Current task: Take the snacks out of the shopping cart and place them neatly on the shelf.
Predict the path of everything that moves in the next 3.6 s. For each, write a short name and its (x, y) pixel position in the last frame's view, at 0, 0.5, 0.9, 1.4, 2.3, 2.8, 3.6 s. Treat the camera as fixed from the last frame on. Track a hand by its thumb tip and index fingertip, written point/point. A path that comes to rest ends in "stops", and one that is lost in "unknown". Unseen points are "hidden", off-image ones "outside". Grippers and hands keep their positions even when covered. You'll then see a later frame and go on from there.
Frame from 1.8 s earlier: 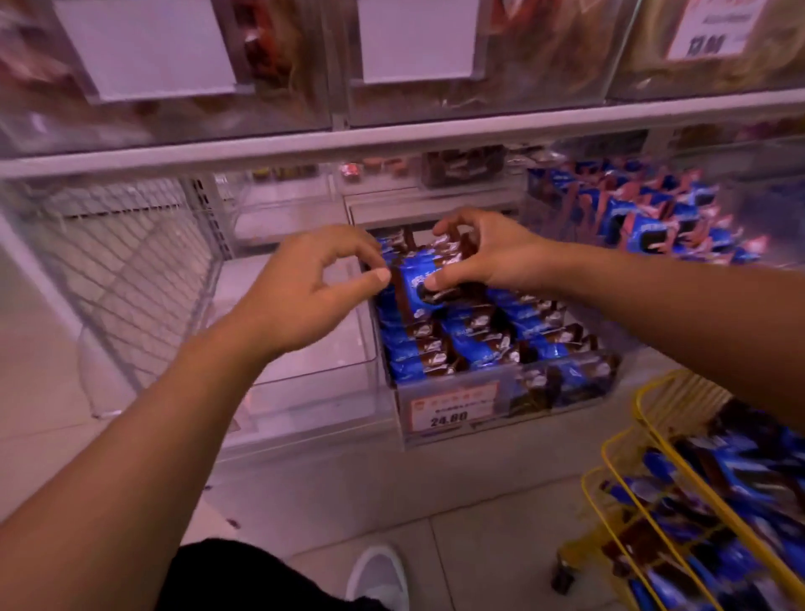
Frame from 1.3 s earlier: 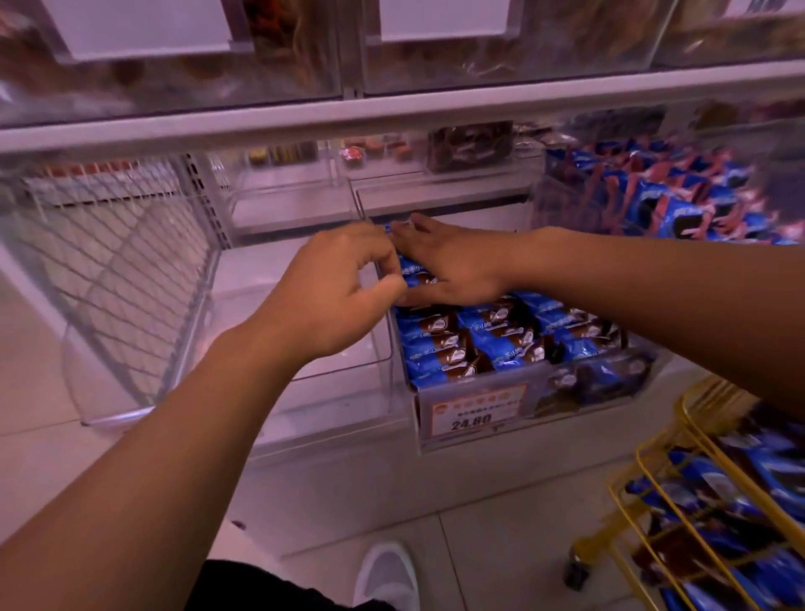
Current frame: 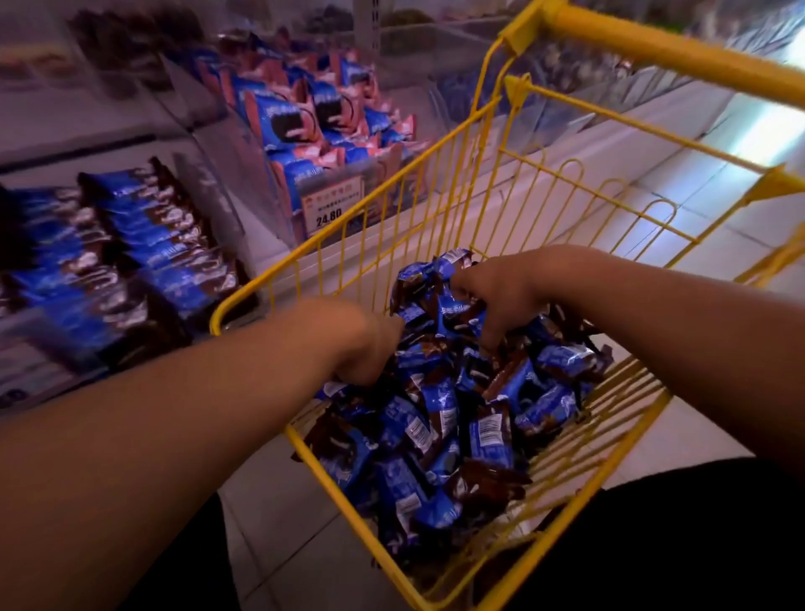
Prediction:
bunch of blue and brown cookie packets: hidden (391, 311) (386, 303) (327, 284) (204, 187) (184, 281) outside
left hand: (371, 384)/(388, 337) (411, 269)/(427, 279) (372, 263)/(380, 272) (361, 230)/(399, 270) (263, 168)/(313, 177) (243, 291)/(300, 220) outside
right hand: (481, 351)/(454, 286) (435, 315)/(439, 292) (462, 288)/(434, 274) (371, 226)/(376, 224) (283, 154)/(302, 242) (273, 335)/(197, 213) outside

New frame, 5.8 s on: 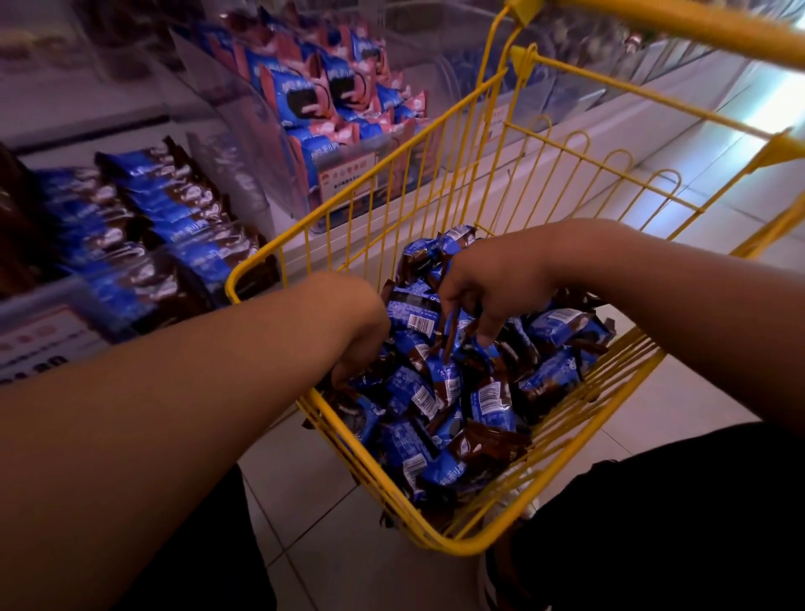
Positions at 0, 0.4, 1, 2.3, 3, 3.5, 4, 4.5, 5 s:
blue and brown cookie packet: hidden hidden (482, 250) (272, 141) outside outside outside outside hidden
blue and brown cookie packet: hidden hidden (444, 208) (194, 122) outside outside outside outside outside
blue and brown cookie packet: hidden hidden (380, 228) (176, 167) outside outside outside outside (63, 109)
right hand: (481, 347)/(453, 325) (466, 329)/(446, 303) (473, 221)/(441, 219) (310, 111)/(290, 100) outside outside outside outside (53, 96)/(64, 77)

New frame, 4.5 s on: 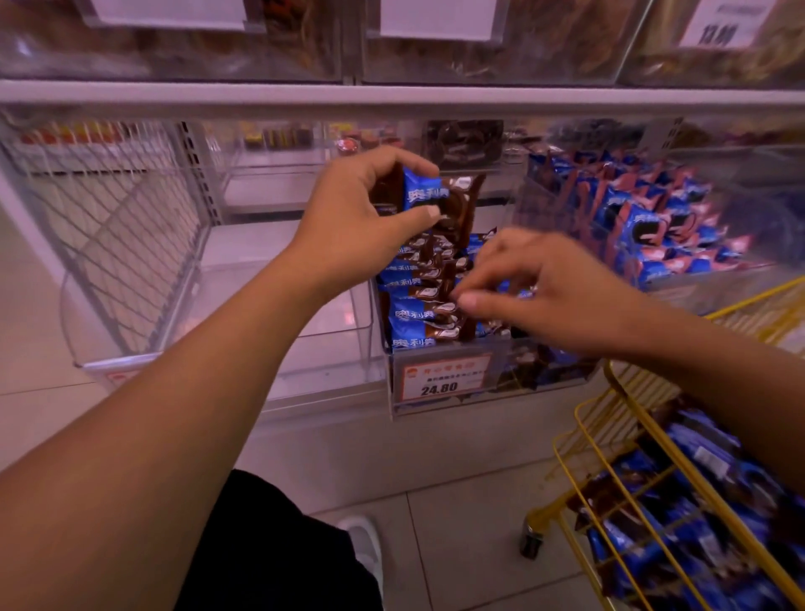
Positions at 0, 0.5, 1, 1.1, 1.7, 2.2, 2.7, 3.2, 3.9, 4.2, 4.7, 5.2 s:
blue and brown cookie packet: (440, 202) (480, 209) (430, 215) (429, 215) (439, 218) stops
bunch of blue and brown cookie packets: hidden hidden hidden hidden hidden hidden hidden outside (710, 278) (698, 310) (672, 304) (695, 325)
left hand: (434, 208)/(430, 171) (456, 260)/(417, 254) (423, 290)/(421, 266) (428, 280)/(410, 262) (800, 443)/(756, 401) (655, 521)/(643, 482) (682, 506)/(677, 501) (700, 306)/(748, 322) (670, 266)/(676, 265) (761, 344)/(709, 288) (735, 315)/(722, 274) (678, 295)/(703, 288)
right hand: (460, 302)/(450, 296) (482, 201)/(485, 189) (431, 217)/(432, 204) (438, 221)/(433, 203) outside outside/(755, 447) outside/(767, 461) outside (778, 302)/(753, 234) (732, 345)/(750, 266) (795, 303)/(778, 335) (802, 375)/(763, 306)

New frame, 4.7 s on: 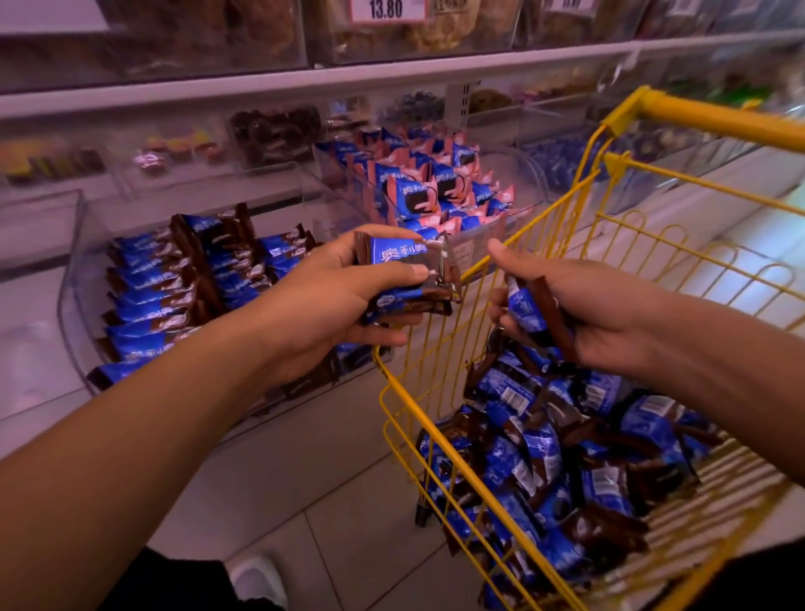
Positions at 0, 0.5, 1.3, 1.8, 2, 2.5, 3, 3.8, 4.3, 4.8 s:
bunch of blue and brown cookie packets: (409, 271) (433, 285) (435, 252) (314, 216) (224, 217) (231, 222) (218, 231) (225, 245) (229, 254) (229, 254)
left hand: (430, 274)/(426, 236) (403, 263)/(420, 251) (399, 240)/(415, 242) (325, 206)/(298, 208) (228, 199)/(220, 198) (212, 204)/(183, 178) (229, 261)/(173, 246) (237, 219)/(203, 246) (504, 455)/(479, 405) (444, 461)/(448, 448)
right hand: (479, 249)/(483, 279) (483, 314)/(464, 257) (460, 239)/(465, 221) (327, 203)/(335, 215) (230, 228)/(259, 229) (233, 279)/(210, 231) (223, 268)/(208, 212) (225, 204)/(244, 161) (567, 442)/(496, 347) (574, 461)/(531, 418)

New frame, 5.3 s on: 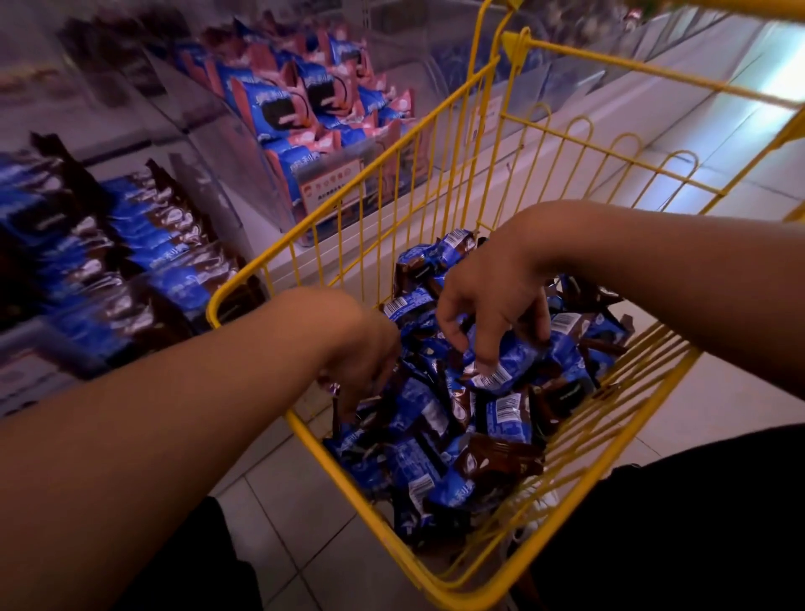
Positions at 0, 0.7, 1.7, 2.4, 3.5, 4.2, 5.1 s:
bunch of blue and brown cookie packets: (501, 363) (405, 197) (330, 164) (348, 185) (283, 159) outside (30, 222)
left hand: (359, 412)/(371, 389) (354, 249)/(364, 228) (286, 173)/(337, 173) (310, 200)/(330, 188) (192, 74)/(286, 113) outside outside
right hand: (487, 370)/(474, 348) (463, 244)/(431, 171) (356, 227)/(356, 86) (393, 104)/(364, 132) (298, 176)/(313, 159) (40, 225)/(28, 169) (7, 171)/outside

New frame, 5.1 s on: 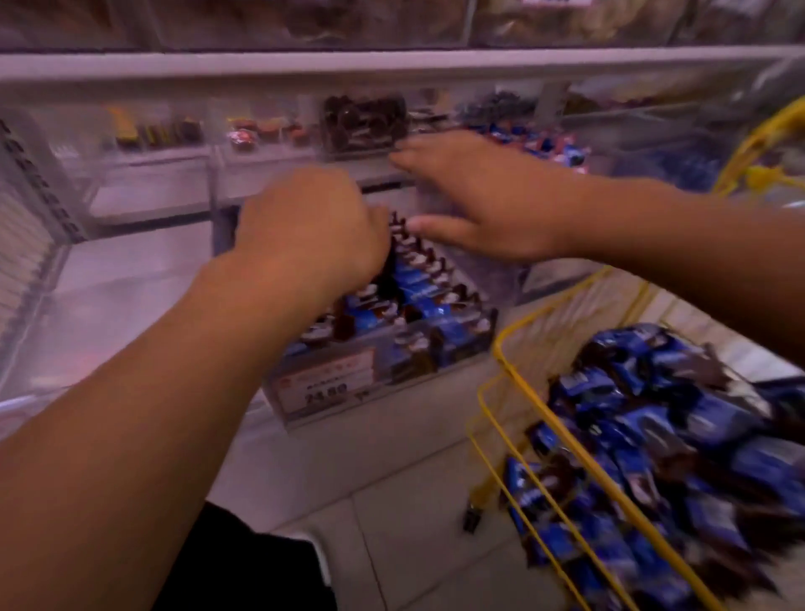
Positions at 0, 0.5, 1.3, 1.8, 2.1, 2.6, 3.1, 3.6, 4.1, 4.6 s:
bunch of blue and brown cookie packets: hidden hidden (703, 414) (731, 316) (702, 314) (695, 287) (693, 300) (671, 291) (667, 274) (676, 283)
left hand: (388, 205)/(342, 224) (678, 485)/(628, 405) (615, 433)/(615, 436) (609, 363)/(647, 349) (645, 359)/(677, 347) (666, 315)/(662, 327) (689, 299)/(674, 298) (647, 274)/(629, 265) (658, 249)/(638, 251) (647, 276)/(645, 262)
right hand: (403, 221)/(395, 162) (785, 421)/(712, 318) (742, 456)/(719, 435) (797, 333)/(716, 322) (737, 336)/(671, 309) (721, 292)/(673, 266) (742, 285)/(668, 263) (729, 300)/(672, 300) (732, 274)/(718, 248) (721, 335)/(699, 251)

